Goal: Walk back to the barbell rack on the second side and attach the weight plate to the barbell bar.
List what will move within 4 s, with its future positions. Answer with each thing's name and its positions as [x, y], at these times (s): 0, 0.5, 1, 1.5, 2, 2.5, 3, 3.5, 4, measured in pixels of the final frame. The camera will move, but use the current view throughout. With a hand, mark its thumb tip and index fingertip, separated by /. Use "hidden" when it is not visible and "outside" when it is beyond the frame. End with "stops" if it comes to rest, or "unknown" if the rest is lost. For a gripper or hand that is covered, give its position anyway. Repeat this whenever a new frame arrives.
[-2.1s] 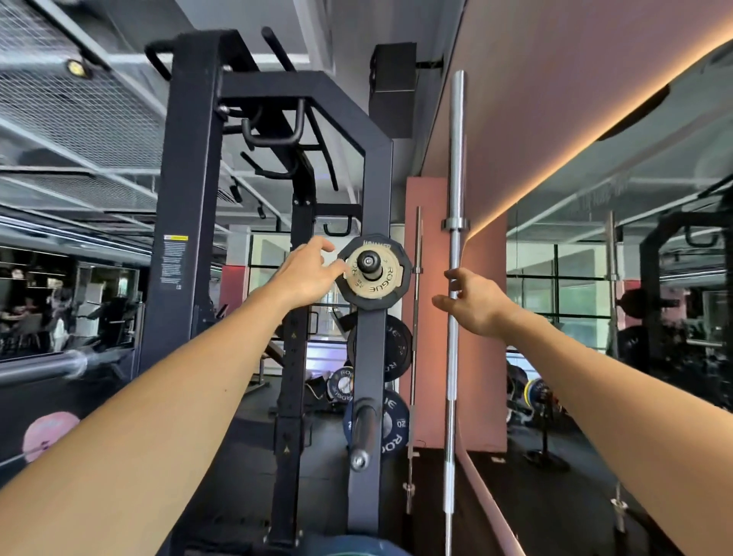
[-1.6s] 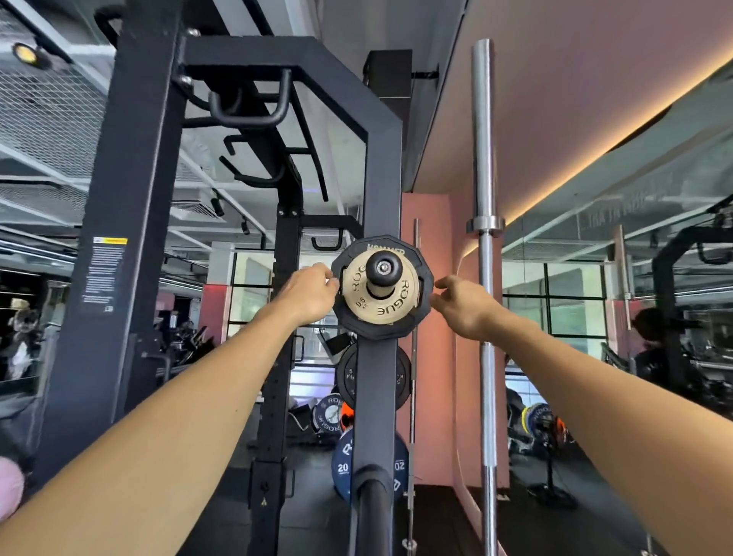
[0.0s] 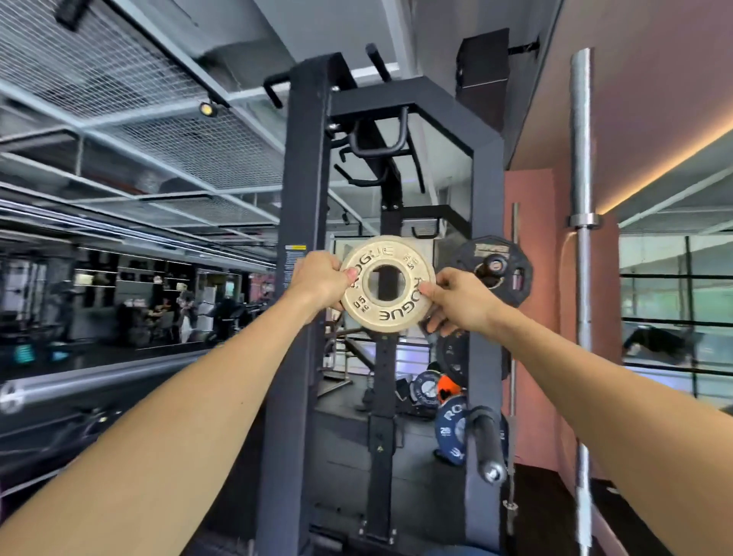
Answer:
small cream Rogue weight plate: [386, 283] [180, 269] [107, 280] [104, 286] [77, 291] outside [9, 388] [43, 397] [127, 378]
left hand: [353, 268]/[347, 281] [141, 253]/[132, 262] [75, 269]/[68, 278] [79, 276]/[75, 282] [52, 282]/[54, 287] outside outside [14, 385]/[17, 381] [104, 371]/[108, 368]
right hand: [421, 283]/[428, 292] [208, 270]/[217, 280] [133, 279]/[139, 288] [124, 287]/[129, 294] [80, 289]/[94, 297] outside [8, 388]/[30, 400] [43, 400]/[58, 406] [128, 382]/[136, 390]

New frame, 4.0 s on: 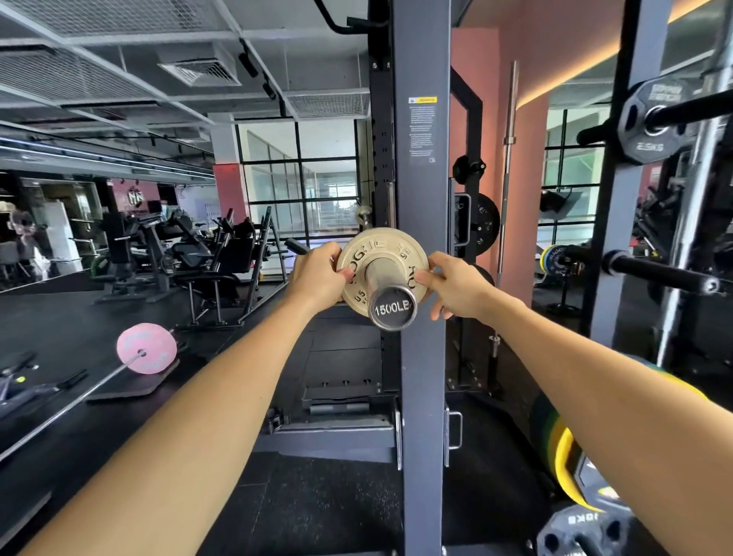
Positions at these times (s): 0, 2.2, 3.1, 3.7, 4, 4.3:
small cream Rogue weight plate: [384, 272] [374, 245] stops
black barbell collar clamp: [275, 420] [275, 420] [275, 420] [275, 420] [271, 420] [264, 410]
left hand: [351, 268]/[349, 264] [247, 315]/[233, 307] [215, 362]/[209, 357] [267, 425]/[267, 416] [265, 427]/[265, 424] [254, 419]/[257, 415]
right hand: [416, 271]/[423, 279] [317, 328]/[328, 314] [256, 365]/[266, 358] [288, 417]/[290, 414] [289, 419]/[294, 418] [282, 405]/[283, 407]

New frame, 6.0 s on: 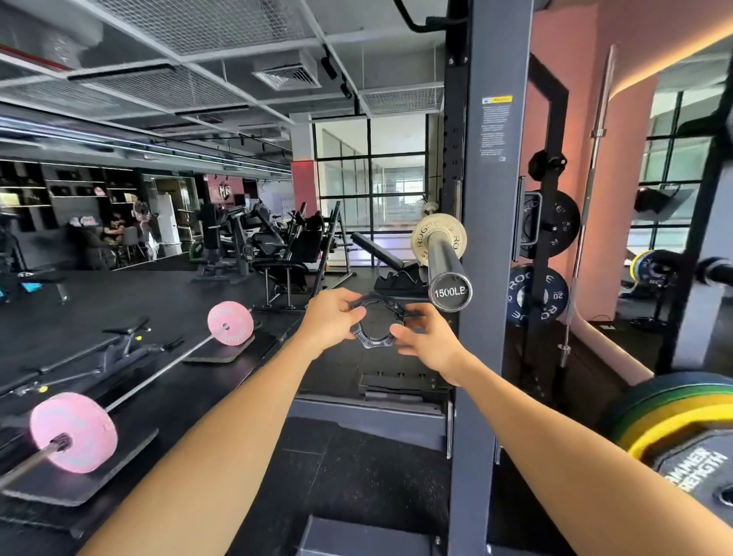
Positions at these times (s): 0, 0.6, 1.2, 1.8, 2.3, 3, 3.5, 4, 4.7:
black barbell collar clamp: [376, 321] [381, 335] [452, 295] [448, 279] [443, 260] [440, 243] stops
left hand: [361, 311]/[362, 299] [357, 322]/[362, 305] [418, 288]/[431, 259] [418, 271]/[432, 251] [419, 257]/[428, 241] [419, 243]/[427, 231] [421, 240]/[430, 228] [422, 242]/[430, 228] [453, 216]/[447, 235]
right hand: [392, 327]/[403, 311] [396, 348]/[422, 329] [478, 308]/[510, 282] [476, 291]/[482, 283] [466, 269]/[466, 266] [457, 251]/[458, 252] [457, 249]/[458, 248] [451, 242]/[444, 215] [455, 247]/[452, 240]

